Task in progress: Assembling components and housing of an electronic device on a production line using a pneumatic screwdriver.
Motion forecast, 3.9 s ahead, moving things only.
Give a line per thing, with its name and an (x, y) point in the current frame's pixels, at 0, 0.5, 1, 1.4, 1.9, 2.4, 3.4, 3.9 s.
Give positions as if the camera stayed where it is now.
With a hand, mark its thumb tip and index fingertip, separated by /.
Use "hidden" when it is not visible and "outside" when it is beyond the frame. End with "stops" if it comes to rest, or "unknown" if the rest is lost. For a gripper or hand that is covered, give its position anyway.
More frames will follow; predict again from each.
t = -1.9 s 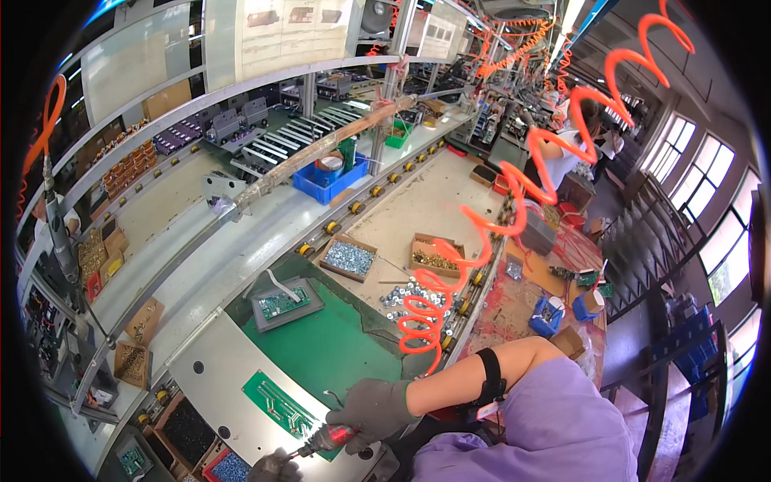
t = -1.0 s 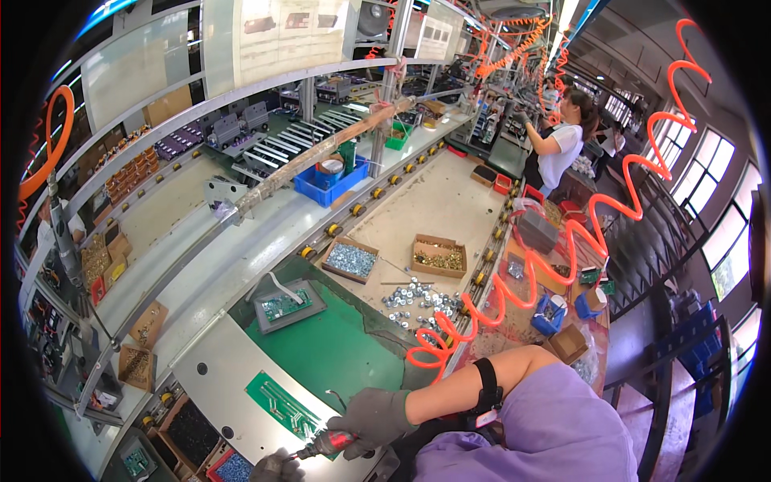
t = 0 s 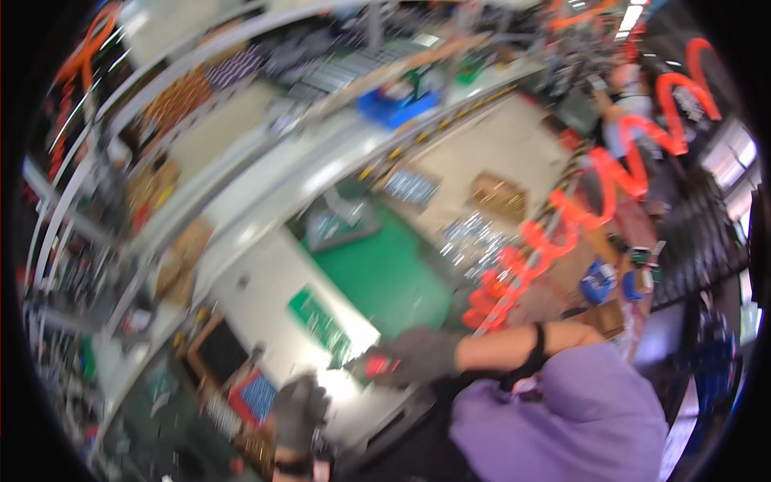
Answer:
red pneumatic screwdriver: (376, 365) (489, 422) (395, 481) (393, 478) (397, 472) outside outside outside
metal device housing with green circuit board: (307, 331) (307, 331) (315, 339) (322, 349) (323, 355) stops
left hand: (310, 385)/(317, 383) (338, 401)/(334, 398) (325, 385)/(319, 378) (338, 396)/(332, 388) (340, 402)/(336, 392) (310, 445)/(322, 438) (372, 457)/(378, 455) (382, 441)/(389, 444)
right hand: (375, 385)/(378, 368) (487, 433)/(479, 406) outside/(395, 478) outside/(394, 473) outside/(406, 465) outside outside outside/(434, 481)

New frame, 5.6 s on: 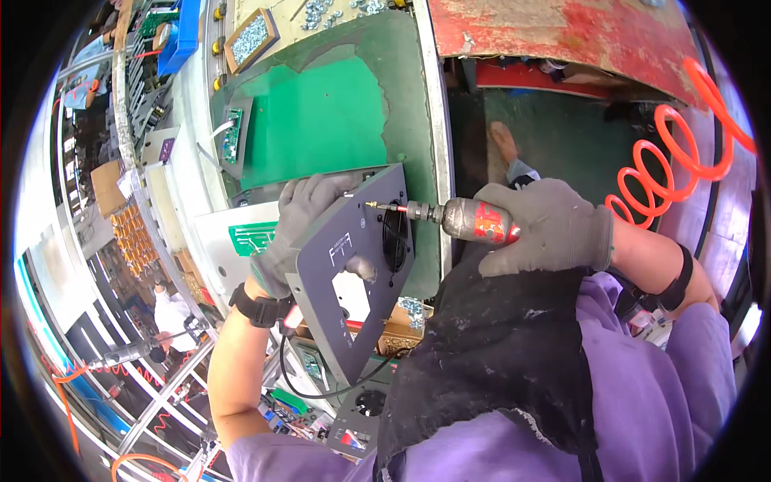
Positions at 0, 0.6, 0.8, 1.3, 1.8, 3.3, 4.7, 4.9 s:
red pneumatic screwdriver: (488, 223) (472, 206) (479, 197) (553, 3) hidden hidden hidden hidden
metal device housing with green circuit board: (301, 253) (303, 253) (309, 250) (294, 230) stops
left hand: (370, 278)/(358, 194) (370, 274)/(353, 188) (369, 269)/(352, 187) (292, 323)/(271, 321) (298, 291)/(294, 287) (218, 257)/(219, 246) (234, 259)/(226, 238) (237, 255)/(231, 232)
right hand: (490, 269)/(497, 219) (488, 240)/(475, 183) (503, 231)/(483, 166) (563, 17)/outside (272, 200)/(265, 143) (233, 268)/(221, 263) (238, 247)/(223, 247) (237, 249)/(223, 249)

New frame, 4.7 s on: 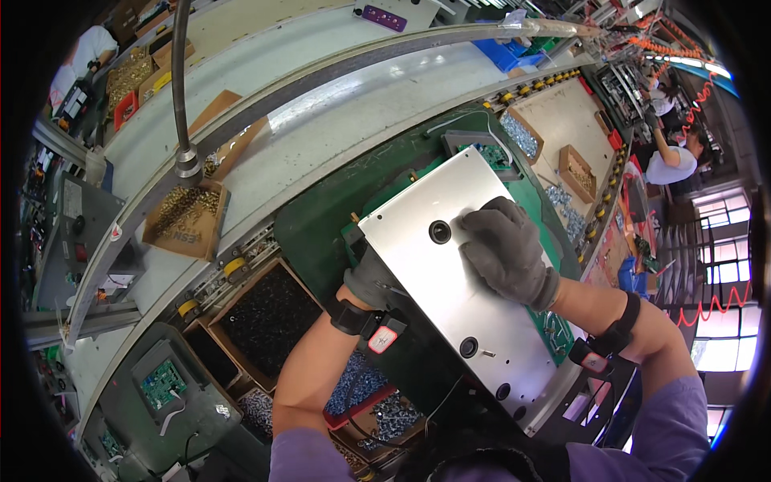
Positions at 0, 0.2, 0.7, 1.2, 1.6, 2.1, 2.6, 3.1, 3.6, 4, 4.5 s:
red pneumatic screwdriver: hidden hidden hidden hidden hidden hidden hidden (634, 308) (714, 327) (722, 385) (698, 418)
red wire with white connector: hidden hidden hidden (448, 230) (466, 218) stops
left hand: (410, 224)/(433, 198) (416, 227)/(441, 204) (413, 247)/(426, 209) (395, 239)/(400, 207) (276, 398)/(270, 371) (341, 431)/(337, 420) (328, 430)/(321, 422) (360, 396)/(355, 388) (345, 408)/(344, 402) (331, 422)/(333, 417) outside
right hand: (473, 247)/(473, 222) (473, 247)/(471, 222) (469, 248)/(465, 225) (448, 247)/(449, 218) (554, 231)/(548, 188) (601, 300)/(603, 300) (577, 321)/(572, 324) (643, 305)/(641, 298) (720, 330)/(721, 303) (706, 410)/(717, 382) (686, 434)/(698, 409)

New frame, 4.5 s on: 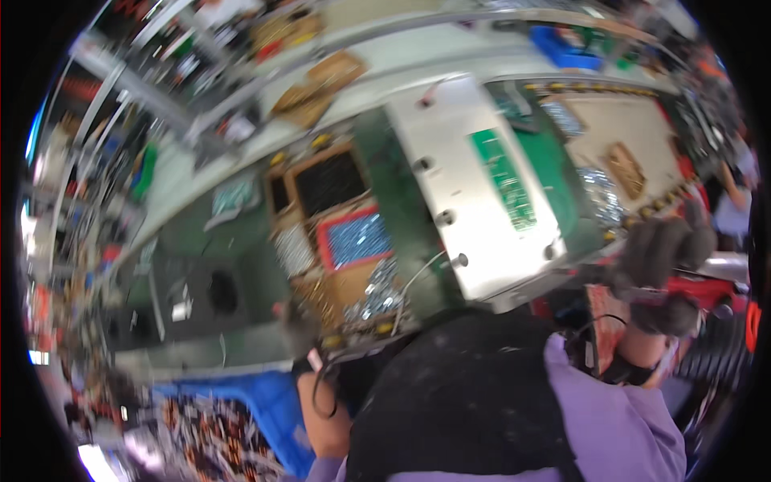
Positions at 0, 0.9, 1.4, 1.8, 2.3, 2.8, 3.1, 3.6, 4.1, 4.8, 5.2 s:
red pneumatic screwdriver: (693, 287) (651, 266) (632, 288) (682, 306) (668, 255) (663, 271) (646, 282) (644, 279) (643, 233) (518, 141) (510, 145)
left hand: (284, 305)/(292, 305) (312, 291)/(312, 289) (366, 254)/(353, 240) (345, 240)/(345, 234) (428, 220)/(438, 205) (484, 216)/(493, 230) (495, 229)/(502, 233) (517, 219)/(506, 241) (492, 208)/(508, 230) (457, 234)/(456, 241) (467, 244)/(461, 247)
right hand: (676, 320)/(686, 266) (678, 272)/(657, 205) (625, 296)/(625, 279) (645, 311)/(652, 282) (631, 274)/(644, 226) (648, 282)/(643, 238) (626, 285)/(618, 246) (616, 282)/(611, 247) (616, 261)/(623, 212) (487, 156)/(481, 118) (480, 160)/(474, 124)

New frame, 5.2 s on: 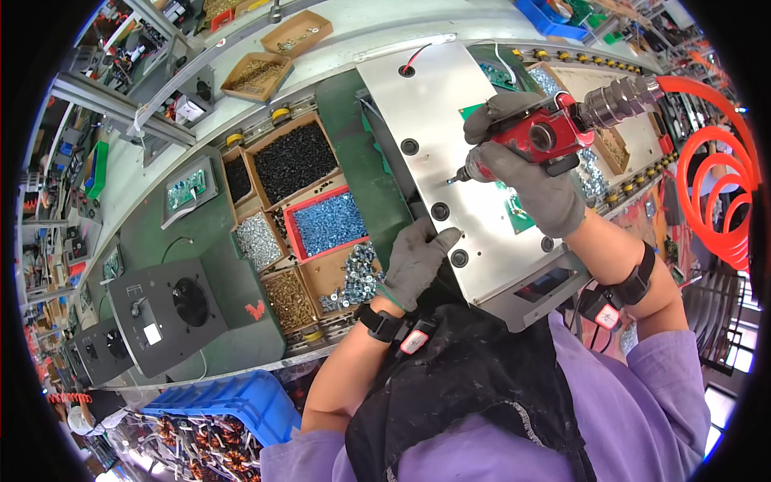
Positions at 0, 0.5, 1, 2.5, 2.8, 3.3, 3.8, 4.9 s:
red pneumatic screwdriver: (530, 140) (539, 131) (671, 238) (684, 301) (675, 307) (661, 297) (658, 288) (553, 251)
left hand: (458, 234)/(449, 236) (359, 224)/(348, 215) (325, 233)/(319, 225) (474, 251)/(459, 223) (481, 248)/(445, 234) (474, 258)/(453, 226) (477, 276)/(457, 234) (433, 250)/(424, 239)
right hand: (490, 153)/(487, 109) (493, 143)/(492, 103) (583, 238)/(614, 197) (603, 319)/(647, 279) (597, 322)/(639, 284) (590, 324)/(616, 281) (586, 320)/(609, 275) (506, 268)/(508, 231)

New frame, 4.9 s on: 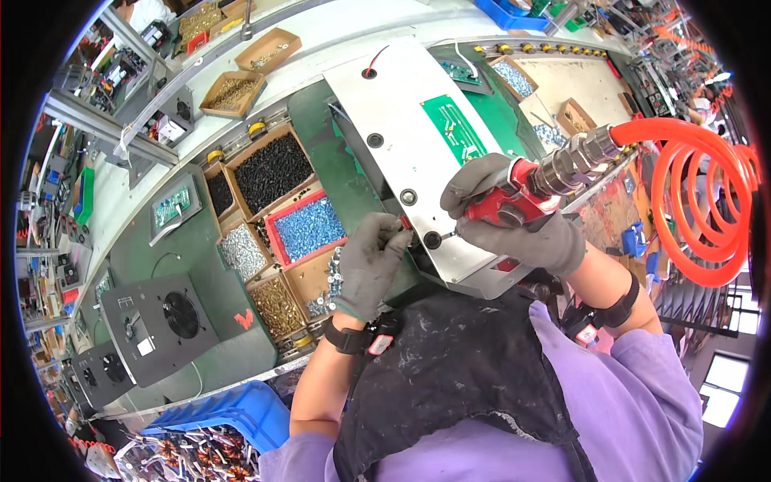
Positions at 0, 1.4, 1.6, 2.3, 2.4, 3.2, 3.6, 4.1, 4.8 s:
red pneumatic screwdriver: (508, 201) (672, 186) (600, 213) (598, 231) stops
metal device housing with green circuit board: (434, 163) (444, 162) (443, 162) (525, 125) (521, 125) (393, 183) (495, 119) (531, 115) (515, 109)
left hand: (407, 236)/(397, 226) (448, 240)/(397, 196) (442, 231)/(386, 185) (539, 229)/(513, 265) (537, 231)/(511, 267) (399, 290)/(383, 353) (512, 210)/(486, 259) (548, 167)/(540, 157) (436, 112)/(430, 116)
right hand: (471, 232)/(465, 194) (641, 177)/(650, 154) (585, 218)/(592, 211) (524, 199)/(518, 191) (509, 198)/(503, 191) (402, 222)/(396, 218) (446, 187)/(443, 184) (533, 117)/(519, 104) (572, 195)/(562, 203)

